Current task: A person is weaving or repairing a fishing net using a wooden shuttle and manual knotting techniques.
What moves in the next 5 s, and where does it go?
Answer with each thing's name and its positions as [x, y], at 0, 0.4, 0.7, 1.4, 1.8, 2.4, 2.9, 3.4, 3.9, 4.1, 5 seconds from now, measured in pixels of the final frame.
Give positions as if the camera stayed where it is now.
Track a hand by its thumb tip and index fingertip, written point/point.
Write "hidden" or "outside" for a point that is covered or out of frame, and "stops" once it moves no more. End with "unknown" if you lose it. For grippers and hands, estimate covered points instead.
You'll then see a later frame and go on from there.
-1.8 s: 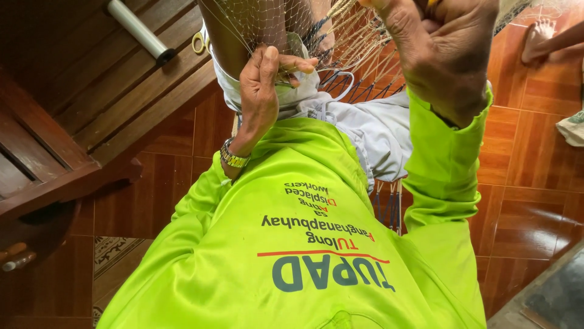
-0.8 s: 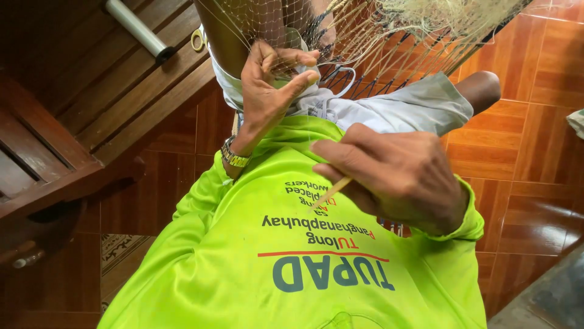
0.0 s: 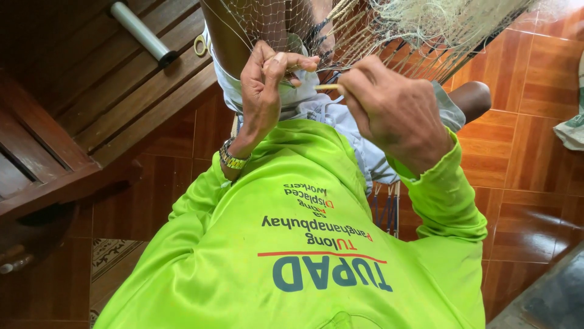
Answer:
wooden netting shuttle: [332, 88] [323, 55] [317, 56] [291, 78] [354, 129] [359, 160] [342, 122] [325, 86] [313, 76] [312, 78] [314, 85]
white nylon fishing net: [265, 23] [262, 22] [261, 23] [265, 22] [262, 24] [268, 18] [269, 18] [266, 21] [262, 22] [262, 22] outside
left hand: [279, 56]/[286, 69] [279, 57]/[292, 74] [278, 55]/[279, 71] [290, 62]/[288, 79] [287, 59]/[286, 74] [286, 58]/[286, 73] [311, 68]/[291, 77] [287, 55]/[306, 74] [285, 60]/[292, 78] [285, 58]/[295, 78] [298, 68]/[291, 92]
right hand: [338, 85]/[348, 86] [332, 54]/[331, 52] [328, 53]/[322, 51] [294, 70]/[296, 60] [357, 128]/[355, 117] [340, 161]/[328, 151] [292, 154]/[282, 136] [331, 96]/[326, 101] [320, 88]/[316, 92] [319, 89]/[313, 92] [312, 88]/[316, 66]

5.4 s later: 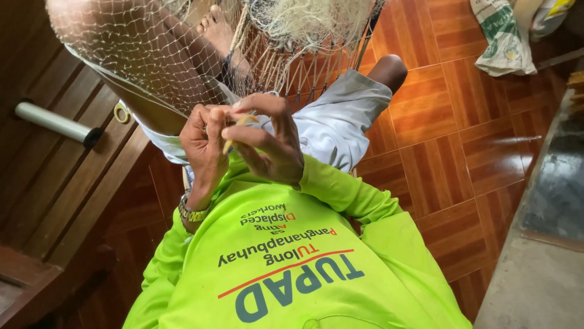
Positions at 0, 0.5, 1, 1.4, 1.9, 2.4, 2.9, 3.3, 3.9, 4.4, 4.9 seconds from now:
wooden netting shuttle: [235, 133] [349, 108] [300, 133] [346, 96] [287, 107] [284, 94] [290, 91] [287, 90] [281, 87] stops
white nylon fishing net: [164, 57] [162, 79] [159, 83] [158, 83] [156, 83] [156, 81] [156, 81] [152, 78] [150, 78] [146, 79] [144, 73]
left hand: [220, 110]/[224, 134] [210, 120]/[217, 129] [199, 114]/[206, 125] [197, 115]/[204, 127] [192, 113]/[198, 125] [191, 110]/[198, 120] [189, 99]/[202, 114] [183, 93]/[193, 99] [179, 93]/[196, 96] [178, 98]/[194, 103] [184, 98]/[199, 106]
right hand: [230, 141]/[221, 139] [343, 110]/[347, 104] [272, 141]/[270, 141] [294, 101]/[294, 109] [265, 109]/[283, 131] [251, 87]/[249, 89] [259, 81]/[257, 86] [254, 83]/[254, 87] [248, 81]/[249, 87] [248, 82]/[248, 88] [252, 81]/[252, 88]

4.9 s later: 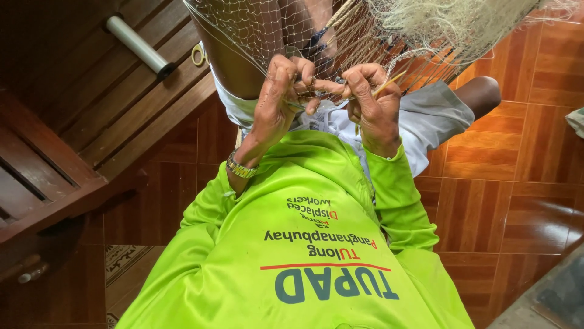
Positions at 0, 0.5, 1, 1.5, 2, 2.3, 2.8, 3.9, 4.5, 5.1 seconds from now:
wooden netting shuttle: [383, 86] [390, 82] [430, 105] [380, 127] [354, 93] [351, 86] [339, 90] [335, 90] [331, 89] [314, 91]
left hand: [284, 70]/[293, 82] [282, 70]/[291, 81] [296, 84]/[286, 84] [305, 90]/[284, 86] [307, 77]/[283, 88] [318, 88]/[288, 90] [312, 83]/[286, 97] [305, 83]/[287, 99] [303, 81]/[284, 95] [310, 92]/[293, 99]
right hand: [354, 72]/[348, 78] [385, 94]/[376, 88] [428, 113]/[426, 102] [392, 132]/[387, 128] [374, 99]/[368, 97] [371, 87]/[364, 89] [359, 93]/[354, 93] [355, 97]/[348, 95] [351, 96]/[341, 93] [328, 96]/[323, 70]

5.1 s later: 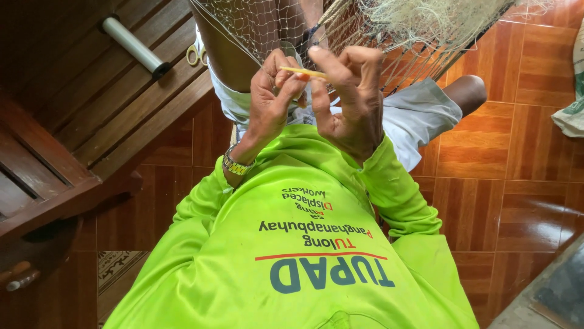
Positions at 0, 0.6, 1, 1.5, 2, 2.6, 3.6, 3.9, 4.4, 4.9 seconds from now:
wooden netting shuttle: [307, 72] [297, 102] [307, 191] [411, 186] [333, 151] [325, 123] [319, 134] stops
left hand: [303, 76]/[287, 84] [291, 76]/[288, 83] [287, 76]/[282, 81] [295, 80]/[279, 78] [302, 81]/[278, 77] [293, 81]/[275, 79] [296, 73]/[277, 80] [300, 76]/[280, 84] stops
right hand: [320, 79]/[315, 50] [289, 93]/[289, 104] [313, 175]/[305, 174] [435, 209]/[432, 196] [342, 138]/[336, 130] [321, 104]/[315, 97] [316, 107]/[306, 107] [317, 105]/[307, 105] stops

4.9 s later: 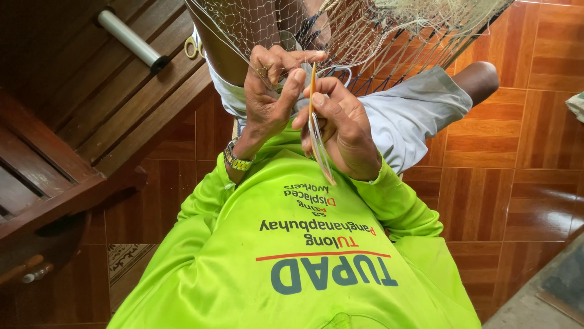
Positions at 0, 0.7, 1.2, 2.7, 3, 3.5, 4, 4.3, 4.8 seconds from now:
wooden netting shuttle: [317, 126] [295, 172] [306, 151] [323, 81] [323, 82] [343, 78] [410, 91] [486, 128] [371, 99]
left hand: [297, 70]/[276, 79] [289, 71]/[273, 72] [288, 70]/[273, 70] [290, 70]/[274, 75] [283, 68]/[275, 73] [280, 60]/[278, 67] [278, 59]/[278, 66] [280, 59]/[279, 66] [286, 59]/[275, 68]
right hand: [317, 95]/[308, 94] [289, 159]/[285, 151] [302, 130]/[297, 120] [325, 81]/[315, 69] [327, 82]/[315, 72] [328, 79]/[336, 47] [427, 105]/[423, 89] [508, 129]/[503, 117] [351, 97]/[343, 93]

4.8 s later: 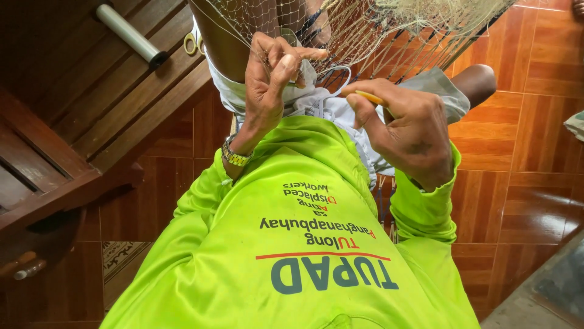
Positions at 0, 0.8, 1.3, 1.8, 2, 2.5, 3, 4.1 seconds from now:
wooden netting shuttle: [372, 99] [364, 129] [359, 108] [332, 131] [326, 142] [365, 141] [368, 138] [357, 149]
left hand: [289, 56]/[277, 65] [288, 56]/[275, 63] [287, 61]/[278, 67] [302, 63]/[278, 62] [300, 56]/[273, 60] [285, 51]/[273, 60] [292, 53]/[271, 61] [295, 57]/[274, 65]
right hand: [353, 96]/[344, 92] [334, 110]/[325, 105] [338, 101]/[314, 87] [312, 114]/[301, 89] [306, 130]/[292, 96] [340, 150]/[320, 118] [336, 112]/[330, 105] [321, 109]/[321, 101]

